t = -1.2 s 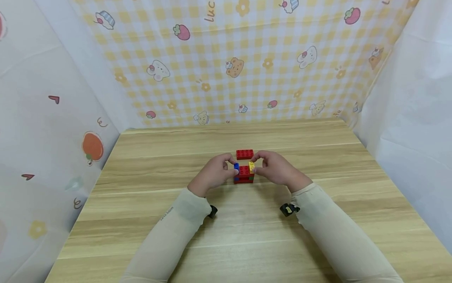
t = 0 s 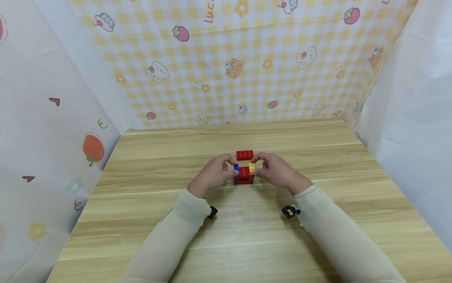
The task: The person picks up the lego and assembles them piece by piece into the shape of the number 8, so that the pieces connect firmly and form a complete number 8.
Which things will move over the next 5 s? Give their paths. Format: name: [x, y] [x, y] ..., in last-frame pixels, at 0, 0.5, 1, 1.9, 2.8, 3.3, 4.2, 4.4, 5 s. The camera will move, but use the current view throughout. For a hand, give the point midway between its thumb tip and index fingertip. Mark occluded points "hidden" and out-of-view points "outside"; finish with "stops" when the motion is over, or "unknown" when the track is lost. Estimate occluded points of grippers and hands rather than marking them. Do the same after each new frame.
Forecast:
right hand: [250, 168] [250, 167] [251, 151] [247, 151] [248, 154] stops

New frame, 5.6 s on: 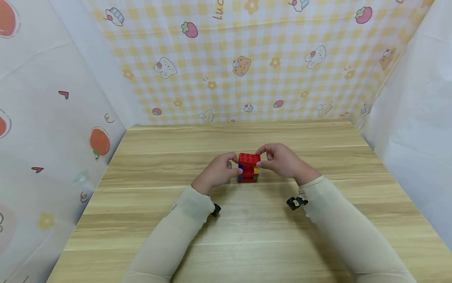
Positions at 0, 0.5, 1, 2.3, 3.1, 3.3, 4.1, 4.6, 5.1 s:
left hand: [239, 169] [239, 169] [239, 169] [239, 164] [239, 164] [239, 164] [240, 165] [239, 162] [240, 158]

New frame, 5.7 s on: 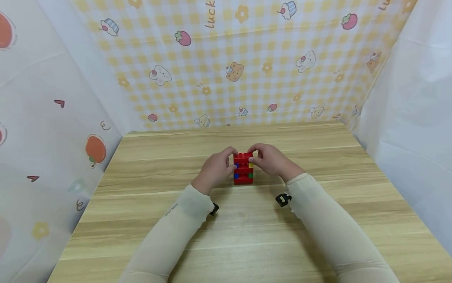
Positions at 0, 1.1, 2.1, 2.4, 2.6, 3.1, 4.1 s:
left hand: [235, 161] [233, 160] [233, 171] stops
right hand: [245, 157] [245, 169] [244, 172] [245, 173] [245, 173] [244, 171] [245, 169]

